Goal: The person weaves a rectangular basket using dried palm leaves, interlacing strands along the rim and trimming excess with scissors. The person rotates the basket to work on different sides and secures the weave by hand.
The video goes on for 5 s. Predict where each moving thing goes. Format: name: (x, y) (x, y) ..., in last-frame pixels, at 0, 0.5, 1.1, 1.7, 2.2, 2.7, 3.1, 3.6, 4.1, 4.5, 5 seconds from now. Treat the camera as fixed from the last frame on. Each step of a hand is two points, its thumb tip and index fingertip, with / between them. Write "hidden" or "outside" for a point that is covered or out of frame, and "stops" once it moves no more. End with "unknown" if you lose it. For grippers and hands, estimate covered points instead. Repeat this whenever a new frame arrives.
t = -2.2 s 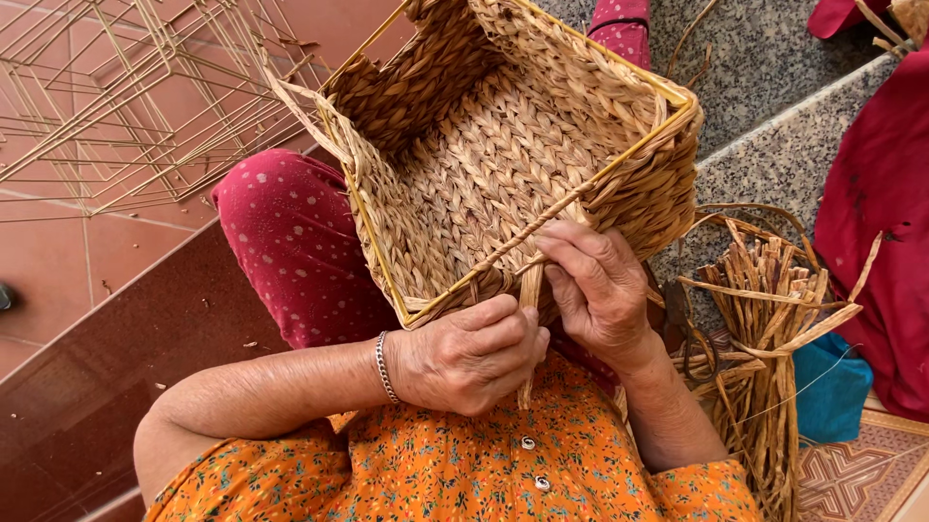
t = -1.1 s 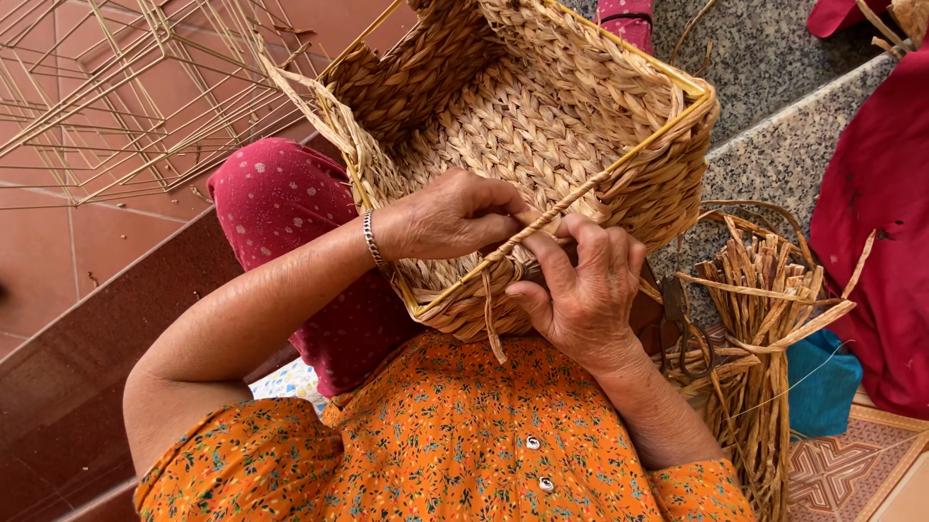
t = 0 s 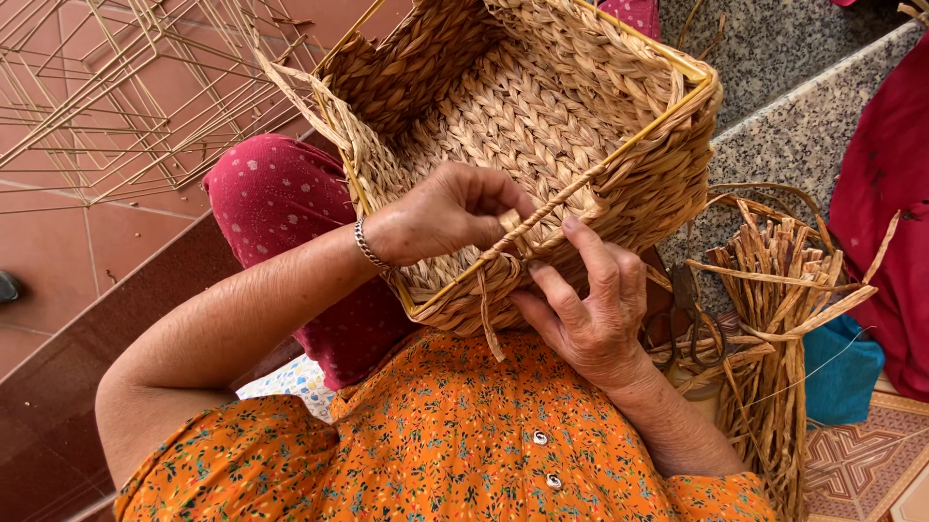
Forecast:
rectangular woven basket: (515, 152) (517, 153) (518, 152) (516, 153) (515, 153) (516, 149) (538, 149) (542, 151) (539, 148) stops
left hand: (510, 228)/(531, 212) (526, 244)/(535, 232) (499, 218)/(531, 198) (502, 271)/(535, 202) (507, 235)/(544, 198) (507, 229)/(518, 201) (500, 250)/(502, 239) (492, 253)/(515, 228) (498, 235)/(508, 218) (513, 237)/(524, 220) (511, 247)/(532, 238)
right hand: (516, 288)/(538, 263) (525, 288)/(542, 268) (572, 326)/(581, 320) (526, 293)/(534, 263) (513, 252)/(539, 241) (531, 278)/(543, 260) (538, 295)/(514, 286) (532, 293)/(517, 291) (543, 283)/(539, 268) (550, 288)/(539, 265) (542, 275)/(559, 263)

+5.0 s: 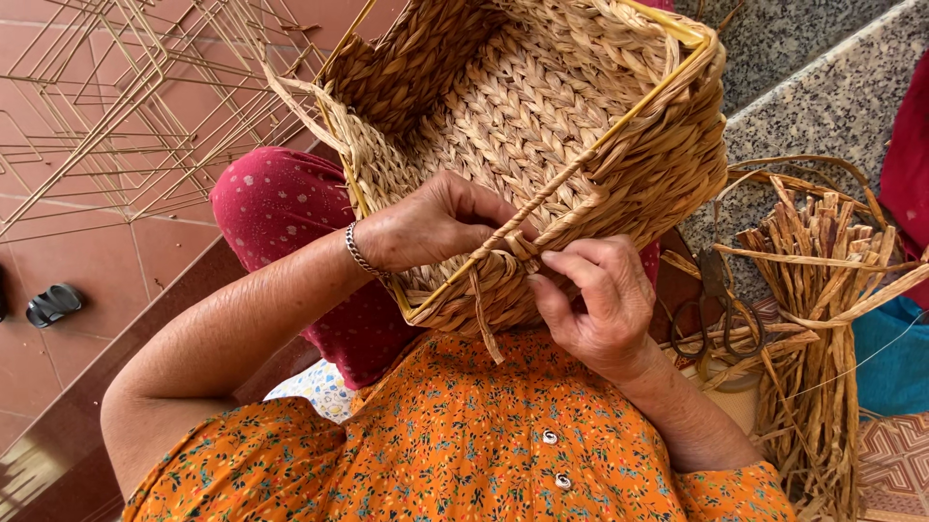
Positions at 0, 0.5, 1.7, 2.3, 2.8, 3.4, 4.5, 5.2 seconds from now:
left hand: (508, 243)/(530, 233) (499, 294)/(525, 234) (484, 279)/(470, 250) (486, 278)/(472, 258) (482, 279)/(476, 264) (476, 281)/(488, 251) (480, 259)/(505, 248) (492, 252)/(509, 246)
right hand: (538, 271)/(554, 258) (564, 326)/(570, 320) (532, 289)/(555, 269) (516, 282)/(517, 277) (519, 279)/(501, 271) (517, 281)/(517, 269) (512, 275)/(531, 282) (515, 265)/(524, 265)

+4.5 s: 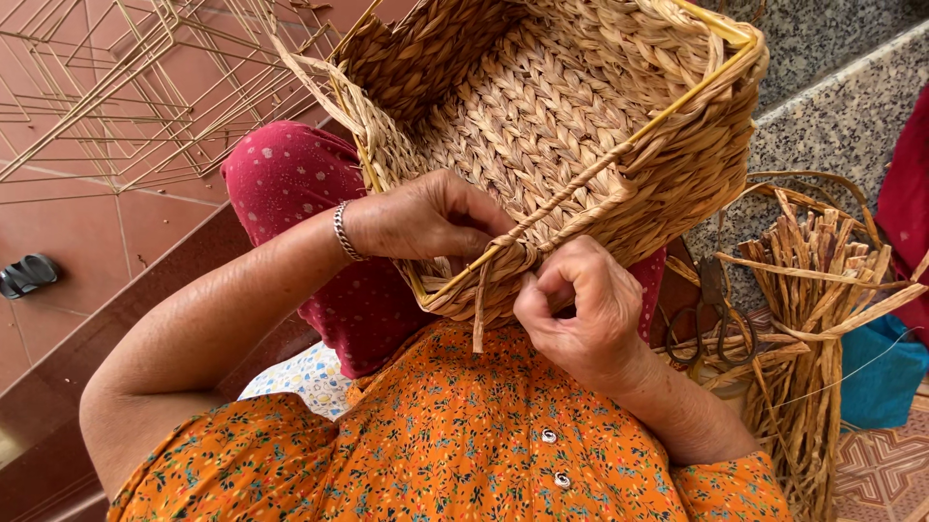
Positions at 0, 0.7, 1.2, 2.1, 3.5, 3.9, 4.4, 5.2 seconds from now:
rectangular woven basket: (549, 133) (545, 135) (539, 133) (539, 133) (538, 135) (541, 128) (537, 122) (537, 113)
left hand: (496, 256)/(522, 247) (509, 250)/(526, 245) (507, 248)/(532, 234) (502, 250)/(529, 238) (456, 269)/(465, 267) (478, 254)/(505, 197) (476, 286)/(496, 231) (458, 321)/(497, 283)
right hand: (531, 274)/(554, 282) (534, 264)/(546, 264) (531, 266)/(551, 268) (530, 261)/(543, 237) (535, 266)/(535, 235) (524, 263)/(525, 229) (553, 247)/(580, 201) (537, 261)/(548, 223)

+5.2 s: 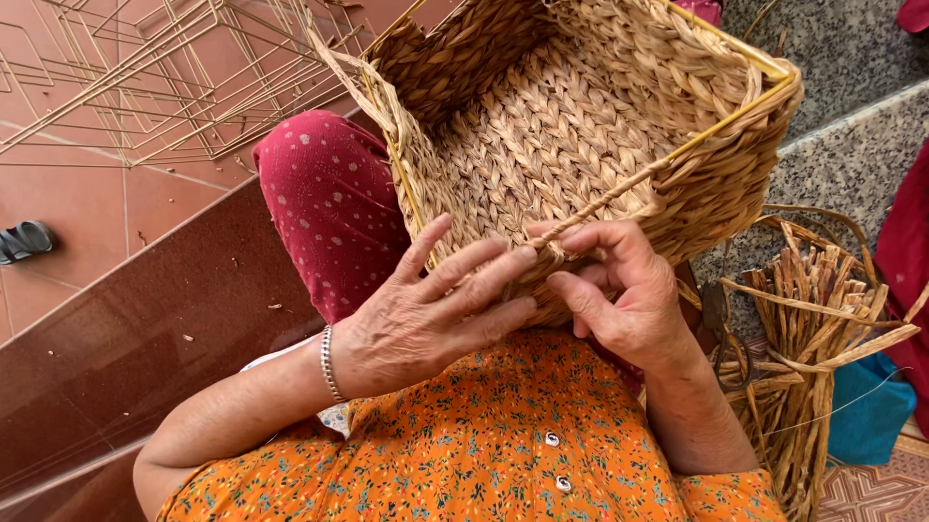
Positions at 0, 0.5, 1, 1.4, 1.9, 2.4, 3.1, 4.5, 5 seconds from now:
rectangular woven basket: (578, 142) (564, 142) (554, 152) (561, 150) (551, 144) (551, 140) (546, 144) (530, 138) (535, 136)
left hand: (482, 335)/(528, 303) (526, 344)/(547, 309) (511, 190)/(521, 179) (487, 221)/(510, 192) (503, 228)/(511, 217) (521, 249)/(527, 243) (514, 309)/(520, 253) (454, 335)/(470, 282) (445, 310)/(449, 283)
right hand: (562, 282)/(577, 247) (554, 229)/(573, 217) (534, 259)/(548, 225) (550, 265)/(579, 223) (508, 310)/(529, 274) (506, 311)/(526, 275) (531, 314)/(537, 312) (520, 293)/(493, 280) (530, 289)/(503, 268)

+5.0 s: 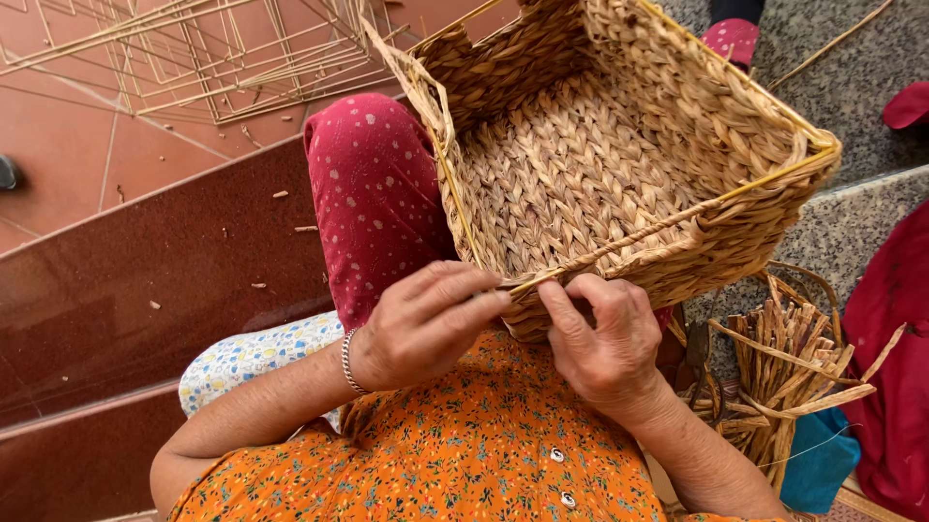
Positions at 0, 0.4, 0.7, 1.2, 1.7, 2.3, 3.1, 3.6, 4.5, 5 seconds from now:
rectangular woven basket: (607, 160) (604, 153) (592, 153) (593, 154) (597, 162) (602, 169) (606, 168) (595, 158) (578, 161) (571, 192)
left hand: (486, 313)/(502, 287) (532, 304)/(563, 273) (541, 310)/(557, 273) (551, 240)/(541, 243) (505, 270)/(549, 247) (546, 272)/(561, 259) (526, 299)/(548, 279) (532, 314)/(555, 273) (362, 184)/(375, 173) (355, 184)/(351, 166)
right hand: (564, 304)/(548, 280) (568, 304)/(563, 290) (557, 311)/(569, 304) (595, 286)/(618, 272) (575, 302)/(560, 289) (570, 311)/(559, 295) (547, 301)/(574, 300) (556, 316)/(570, 324) (568, 245)/(585, 261) (902, 109)/(877, 124)

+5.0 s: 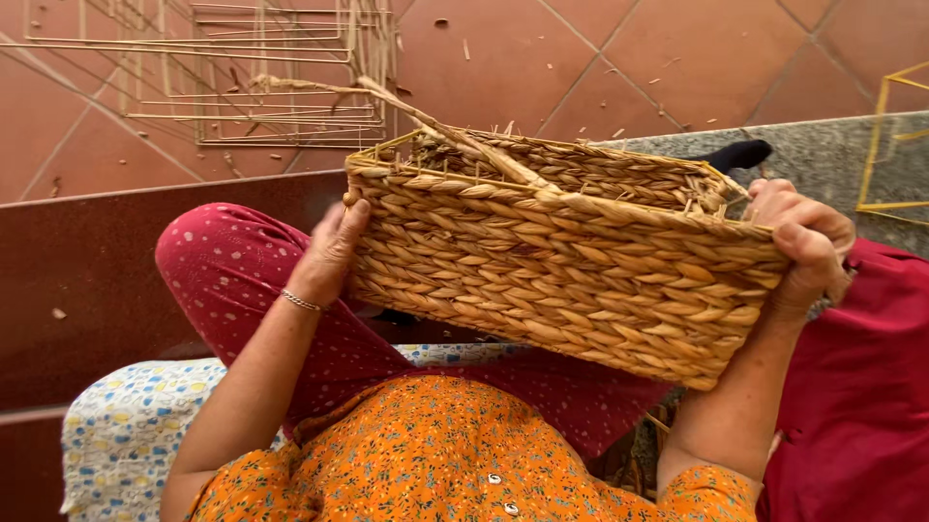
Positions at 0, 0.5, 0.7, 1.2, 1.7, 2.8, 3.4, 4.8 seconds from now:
rectangular woven basket: (559, 254) (524, 219) (534, 191) (543, 185) (546, 176) (529, 186) (550, 176) (553, 221)
left hand: (372, 211)/(364, 198) (372, 240)/(363, 213) (379, 236)/(373, 209) (401, 254)/(395, 226) (509, 222)/(471, 213) (488, 23)/(492, 26) (514, 203)/(495, 204) (523, 250)/(526, 223)
right hand: (788, 237)/(773, 245) (739, 219)/(693, 242) (731, 220)/(700, 233) (711, 235)/(695, 231) (615, 249)/(620, 245) (551, 207)/(546, 195) (602, 145)/(604, 144) (673, 260)/(692, 252)

